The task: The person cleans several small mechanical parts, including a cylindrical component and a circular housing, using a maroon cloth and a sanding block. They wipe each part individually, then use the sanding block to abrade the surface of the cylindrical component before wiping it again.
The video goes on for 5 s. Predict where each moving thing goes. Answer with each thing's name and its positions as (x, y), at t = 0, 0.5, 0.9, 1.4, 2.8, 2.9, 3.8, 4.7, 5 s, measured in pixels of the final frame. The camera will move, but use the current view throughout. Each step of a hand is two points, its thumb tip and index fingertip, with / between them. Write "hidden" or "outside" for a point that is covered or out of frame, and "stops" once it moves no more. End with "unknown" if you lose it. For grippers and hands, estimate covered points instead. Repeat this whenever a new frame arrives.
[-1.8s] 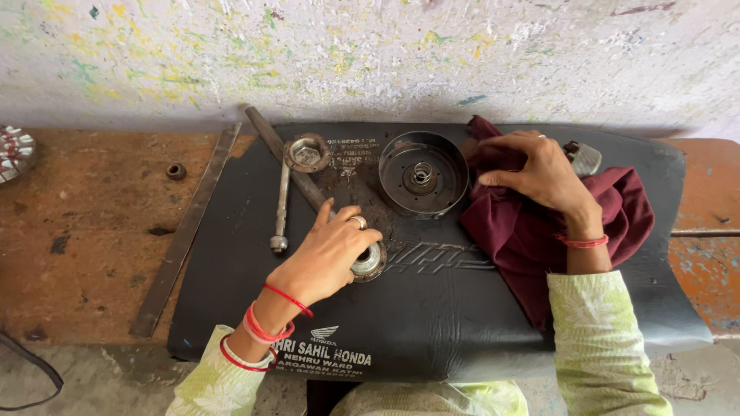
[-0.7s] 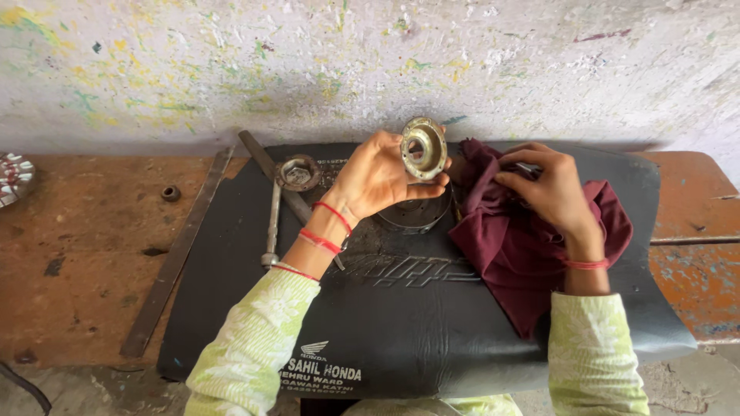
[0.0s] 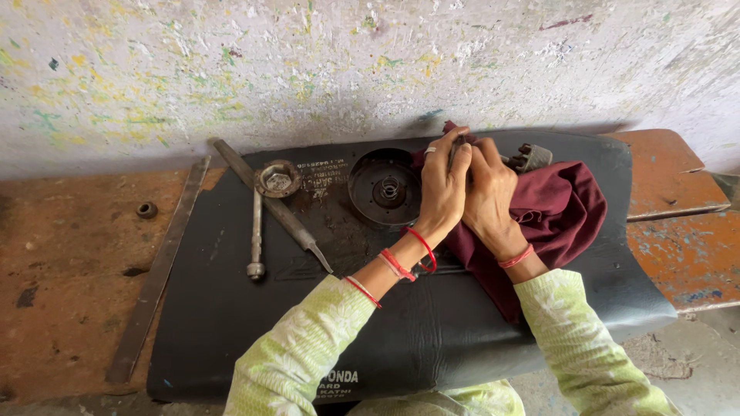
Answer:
silver round metal cap: (461, 148) (426, 158) (452, 171) (485, 189) (456, 176) (458, 173) (417, 136) (407, 143) (382, 136)
maroon cloth: (538, 222) (511, 229) (515, 218) (503, 211) (508, 217) (506, 216) (493, 199) (564, 221) (534, 226)
left hand: (462, 148)/(463, 133) (412, 139)/(439, 131) (466, 173)/(479, 162) (493, 188)/(481, 159) (465, 183)/(464, 165) (468, 183)/(466, 164) (416, 134)/(411, 128) (367, 103)/(420, 112) (335, 94)/(397, 95)
right hand: (453, 160)/(459, 154) (491, 168)/(481, 163) (469, 159)/(471, 167) (533, 134)/(520, 149) (456, 163)/(473, 151) (467, 156)/(479, 146) (559, 120)/(546, 111) (591, 164)/(611, 159) (506, 161)/(523, 134)

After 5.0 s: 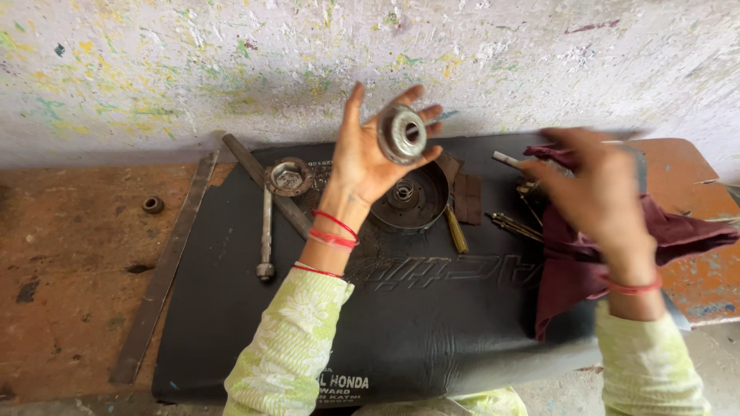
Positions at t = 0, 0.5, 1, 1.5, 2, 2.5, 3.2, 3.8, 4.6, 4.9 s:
silver round metal cap: (402, 133) (302, 105) (352, 138) (384, 173) (388, 177) (409, 194) (402, 190) (412, 200) (410, 211) (405, 206)
black circular housing: (407, 194) (403, 193) (457, 147) (518, 203) (536, 139) (316, 163) (210, 217) stops
yellow-handled screwdriver: (454, 225) (454, 225) (454, 225) (454, 225) (454, 225) (454, 225) (454, 225) (454, 225) (447, 200) (466, 190)
left hand: (357, 88)/(420, 92) (236, 66)/(305, 53) (322, 106)/(358, 107) (368, 140)/(395, 148) (376, 144)/(400, 150) (403, 169)/(430, 171) (381, 158)/(409, 163) (412, 175)/(415, 173) (408, 235)/(413, 183) (401, 214)/(404, 176)
right hand: (528, 165)/(547, 138) (440, 180)/(438, 163) (499, 142)/(495, 132) (551, 187)/(544, 173) (584, 135)/(581, 124) (360, 141)/(349, 129) (236, 188)/(234, 179) (482, 220)/(490, 205) (454, 202)/(453, 186) (475, 204)/(472, 193)

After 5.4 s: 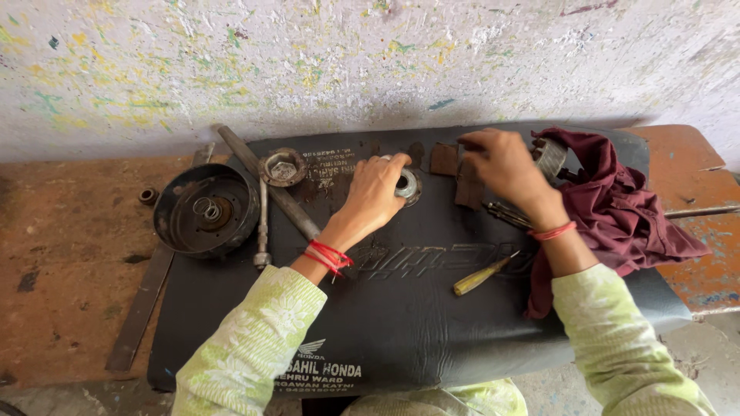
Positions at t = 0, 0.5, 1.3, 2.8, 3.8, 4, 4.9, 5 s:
silver round metal cap: (405, 186) (403, 184) (403, 189) (405, 193) (413, 182) (419, 183) (406, 176) (385, 165)
dark sandpaper piece: (444, 159) (450, 156) (422, 180) (431, 204) (459, 169) (453, 181) (455, 158) (467, 160)
left hand: (401, 197)/(408, 161) (405, 199)/(403, 158) (406, 205)/(395, 143) (410, 207)/(403, 149) (419, 199)/(408, 164) (426, 201)/(417, 162) (419, 181)/(413, 168) (398, 163)/(390, 150)
right hand: (466, 156)/(461, 137) (450, 163)/(455, 152) (428, 206)/(417, 182) (405, 242)/(421, 186) (456, 159)/(455, 155) (451, 164)/(448, 159) (455, 162)/(455, 165) (466, 152)/(465, 154)

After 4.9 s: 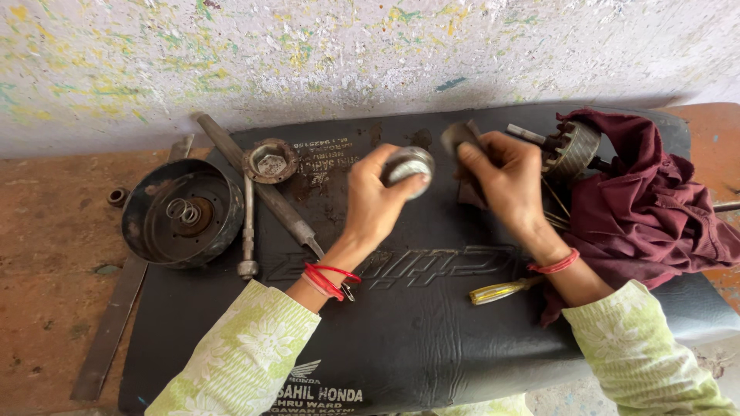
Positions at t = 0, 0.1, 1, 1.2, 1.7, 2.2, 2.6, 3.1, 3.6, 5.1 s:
silver round metal cap: (408, 171) (383, 159) (410, 193) (427, 205) (414, 188) (418, 184) (418, 185) (418, 185) (418, 195) (428, 188)
dark sandpaper piece: (462, 148) (476, 150) (495, 161) (495, 172) (455, 175) (445, 173) (450, 192) (458, 203) (484, 126) (454, 135)
left hand: (423, 176)/(416, 162) (398, 156)/(389, 141) (421, 186)/(417, 164) (429, 209)/(434, 179) (418, 209)/(404, 165) (419, 204)/(410, 173) (421, 204)/(411, 176) (420, 205)/(410, 178) (404, 173)/(409, 164) (418, 186)/(434, 162)
right hand: (464, 153)/(464, 156) (477, 141)/(475, 144) (506, 147)/(498, 135) (507, 155)/(499, 140) (453, 169)/(455, 153) (434, 170)/(450, 168) (439, 170)/(454, 167) (442, 177)/(454, 174) (475, 106)/(478, 115) (453, 134)/(459, 127)

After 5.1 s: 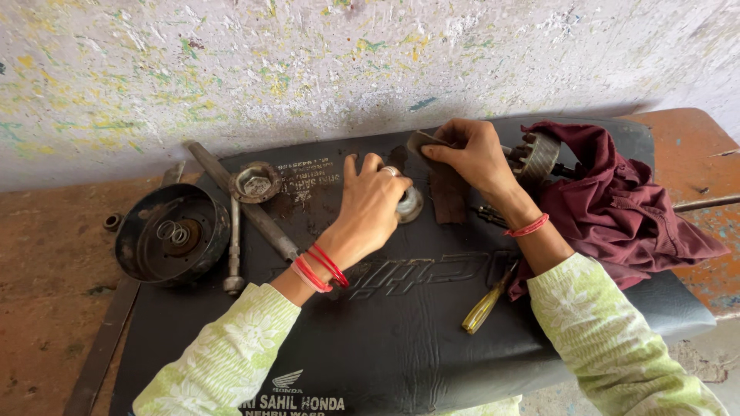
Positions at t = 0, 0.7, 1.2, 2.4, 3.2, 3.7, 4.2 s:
silver round metal cap: (405, 202) (397, 188) (396, 195) (395, 197) (382, 197) stops
dark sandpaper piece: (428, 153) (419, 197) (418, 210) (456, 137) (408, 187) (420, 164) (386, 168)
left hand: (396, 201)/(410, 178) (399, 209)/(395, 181) (404, 213)/(401, 184) (389, 211)/(398, 179) (391, 215)/(379, 176) (402, 191)/(380, 161) (370, 177)/(371, 161)
right hand: (426, 151)/(432, 144) (421, 179)/(428, 173) (422, 187)/(426, 178) (451, 121)/(448, 117) (406, 188)/(410, 164) (411, 158)/(410, 154) (400, 179)/(392, 167)

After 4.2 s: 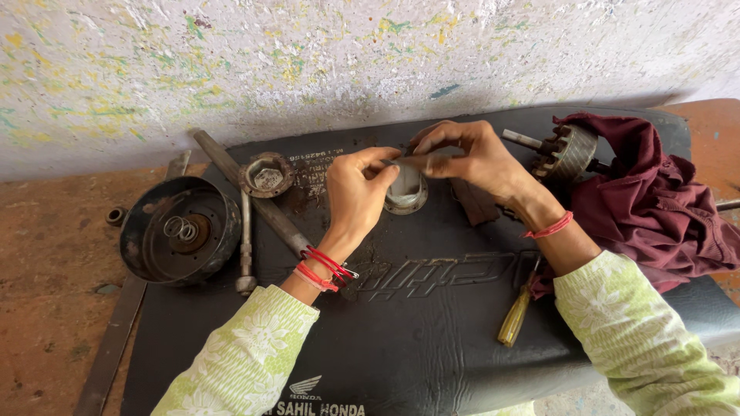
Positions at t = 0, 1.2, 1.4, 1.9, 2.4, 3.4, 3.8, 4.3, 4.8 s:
dark sandpaper piece: (412, 159) (414, 159) (421, 158) (423, 160) (419, 153) (428, 175) (431, 192) (424, 169) (433, 189)
left hand: (395, 168)/(395, 151) (401, 151)/(398, 161) (408, 166)/(401, 152) (411, 167)/(416, 157) (412, 165)/(400, 142) (416, 205)/(401, 170) (416, 203)/(402, 173) stops
right hand: (426, 170)/(419, 158) (420, 168)/(413, 147) (424, 162)/(414, 147) (432, 161)/(428, 156) (427, 156)/(419, 137) (443, 183)/(420, 165) (442, 206)/(425, 178) (442, 192)/(422, 169) (447, 209)/(426, 180)

